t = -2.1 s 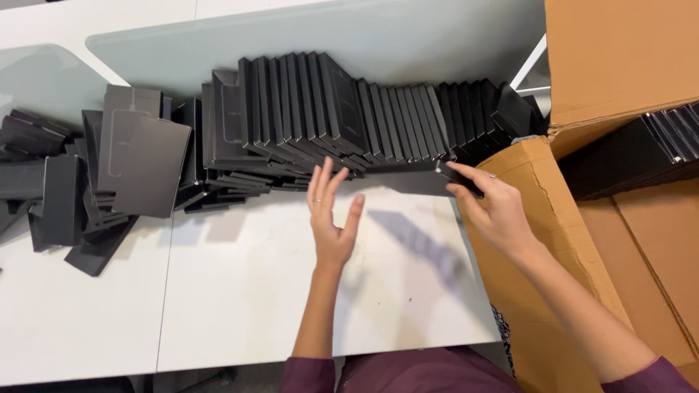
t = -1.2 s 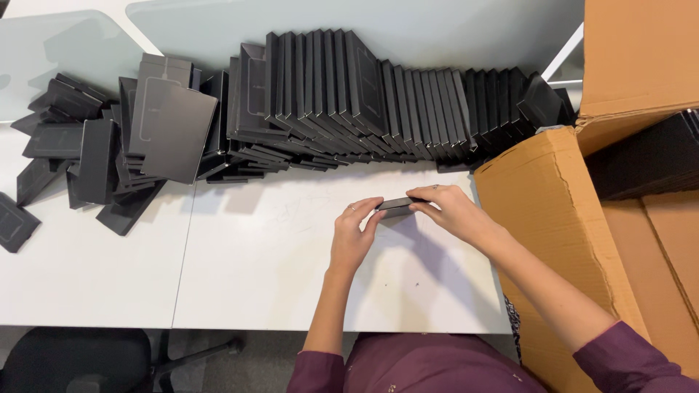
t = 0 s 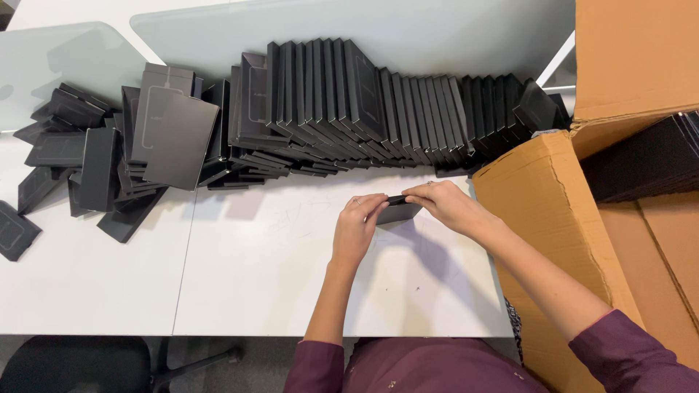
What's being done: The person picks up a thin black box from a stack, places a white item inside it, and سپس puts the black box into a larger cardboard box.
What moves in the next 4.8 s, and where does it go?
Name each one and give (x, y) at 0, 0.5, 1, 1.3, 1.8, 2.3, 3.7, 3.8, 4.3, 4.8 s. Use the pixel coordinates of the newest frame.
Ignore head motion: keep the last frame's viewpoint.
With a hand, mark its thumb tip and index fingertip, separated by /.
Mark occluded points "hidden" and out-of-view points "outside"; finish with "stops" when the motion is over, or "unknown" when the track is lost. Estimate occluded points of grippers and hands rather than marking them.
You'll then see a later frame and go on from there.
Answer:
left hand: (385, 205)/(385, 197) (380, 205)/(383, 197) (385, 198)/(382, 190) (391, 211)/(379, 179) (386, 208)/(376, 182) (387, 205)/(376, 185) (369, 210)/(393, 197) (368, 212)/(393, 195) (368, 205)/(394, 198) (365, 198)/(357, 180)
right hand: (410, 200)/(405, 193) (409, 200)/(406, 194) (410, 200)/(407, 190) (411, 187)/(409, 185) (407, 184)/(415, 180) (415, 198)/(416, 185) (427, 186)/(413, 177) (427, 185)/(413, 177) (403, 205)/(413, 182) (402, 212)/(412, 183)

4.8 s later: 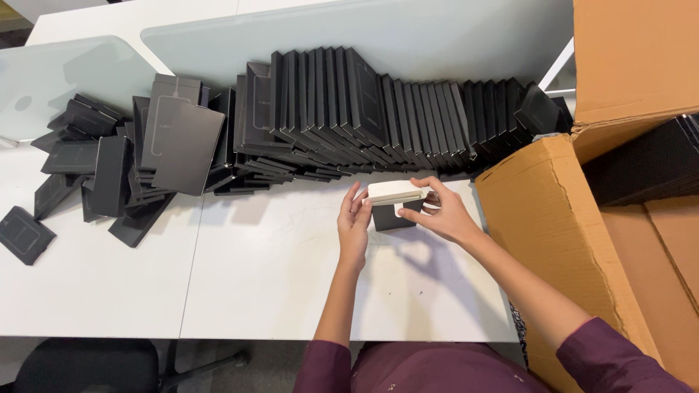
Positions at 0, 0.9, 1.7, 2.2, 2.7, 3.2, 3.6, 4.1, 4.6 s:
left hand: (366, 200)/(358, 183) (369, 201)/(370, 190) (392, 207)/(381, 187) (373, 198)/(378, 194) (377, 203)/(380, 197) (378, 204)/(381, 196) (376, 203)/(381, 194) (375, 205)/(380, 197) (371, 207)/(381, 198)
right hand: (403, 213)/(412, 185) (429, 195)/(414, 187) (423, 201)/(415, 187) (421, 202)/(413, 192) (416, 203)/(411, 194) (418, 204)/(412, 199) (417, 204)/(410, 196) (417, 206)/(411, 197) (417, 206)/(416, 198)

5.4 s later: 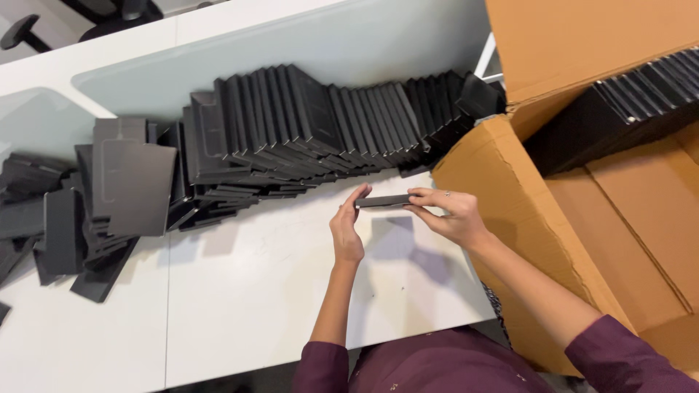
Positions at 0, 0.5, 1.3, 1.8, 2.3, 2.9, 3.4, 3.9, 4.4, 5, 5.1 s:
thin black box: (386, 203) (462, 165) (581, 136) (562, 130) (554, 131) (569, 127) stops
thin black box: (316, 108) (316, 108) (316, 108) (316, 108) (316, 108) (316, 108) (316, 108) (319, 103) (346, 113) (383, 178) (381, 181)
left hand: (348, 205)/(363, 186) (428, 171)/(443, 140) (537, 129)/(531, 98) (502, 132)/(492, 108) (492, 136)/(481, 113) (422, 142)/(418, 127) (299, 157)/(302, 142) (267, 165)/(265, 149) (278, 167)/(275, 149) (321, 178)/(323, 169) (324, 187)/(325, 178)
right hand: (411, 207)/(415, 198) (496, 189)/(506, 185) (615, 150)/(629, 150) (587, 126)/(597, 127) (584, 128)/(599, 129) (579, 100)/(583, 96) (378, 142)/(386, 114) (325, 151)/(331, 125) (371, 144)/(375, 130) (438, 173)/(429, 162) (437, 172)/(430, 158)

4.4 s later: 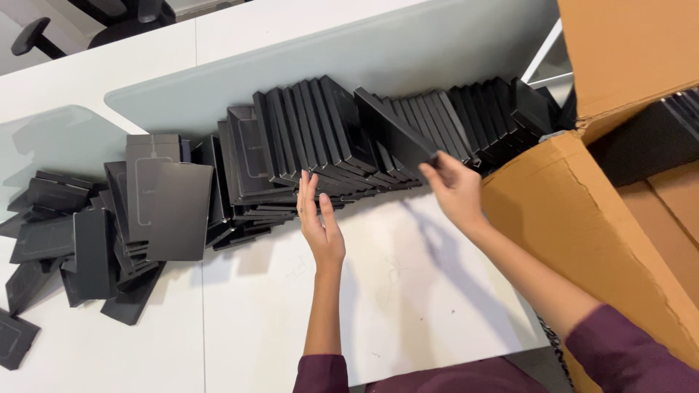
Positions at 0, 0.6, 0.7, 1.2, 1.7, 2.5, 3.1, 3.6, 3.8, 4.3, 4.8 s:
thin black box: (395, 133) (438, 206) (435, 208) (438, 241) (424, 248) (417, 249) (419, 251) (421, 253) (416, 252) stops
left hand: (323, 196)/(317, 175) (367, 205)/(367, 193) (369, 213)/(368, 202) (425, 243)/(408, 218) (409, 250)/(402, 233) (409, 245)/(405, 233) (408, 242)/(404, 236) (407, 241)/(407, 238) (401, 232)/(400, 233) (399, 236)/(385, 222) (392, 245)/(384, 219)
right hand: (423, 167)/(425, 150) (501, 200)/(486, 186) (500, 199)/(489, 183) (447, 237)/(439, 221) (442, 240)/(432, 226) (439, 236)/(419, 226) (431, 233)/(422, 228) (435, 235)/(427, 224) (436, 237)/(430, 224) (443, 235)/(409, 227) (437, 235)/(412, 224)

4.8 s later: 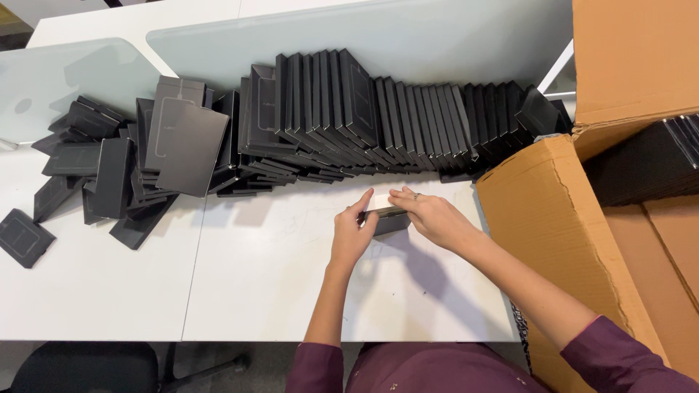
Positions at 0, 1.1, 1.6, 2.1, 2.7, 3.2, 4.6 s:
left hand: (373, 213)/(371, 189) (357, 211)/(382, 206) (356, 205)/(378, 209) (355, 205)/(378, 207) (356, 206)/(379, 207) (358, 208)/(368, 192) (383, 206)/(369, 186)
right hand: (414, 211)/(394, 197) (418, 203)/(395, 194) (408, 206)/(394, 196) (387, 221)/(394, 197) (388, 230)/(395, 196) (394, 229)/(396, 197) (416, 212)/(400, 197)

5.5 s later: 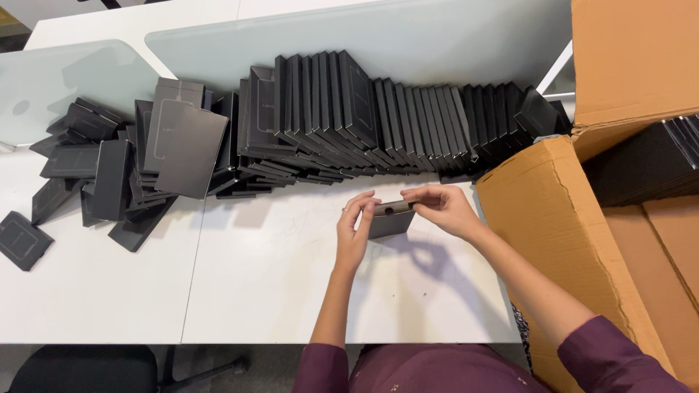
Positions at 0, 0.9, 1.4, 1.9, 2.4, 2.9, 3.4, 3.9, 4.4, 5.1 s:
thin black box: (391, 219) (388, 220) (388, 222) (387, 221) (397, 226) (460, 186) outside (626, 165) (608, 162) (624, 150)
left hand: (371, 206)/(376, 199) (373, 211)/(376, 204) (374, 218)/(376, 208) (373, 216)/(373, 202) (382, 217)/(374, 198) (393, 184)/(396, 180) (431, 172)/(426, 166) (424, 171)/(419, 166) (406, 175)/(403, 171) (352, 163)/(357, 154)
right hand: (418, 207)/(406, 196) (409, 209)/(403, 200) (410, 214)/(405, 206) (405, 218)/(407, 208) (418, 224)/(421, 214) (503, 194)/(518, 187) outside (645, 170)/(668, 172) (639, 164)/(661, 164) (461, 145)/(475, 128)

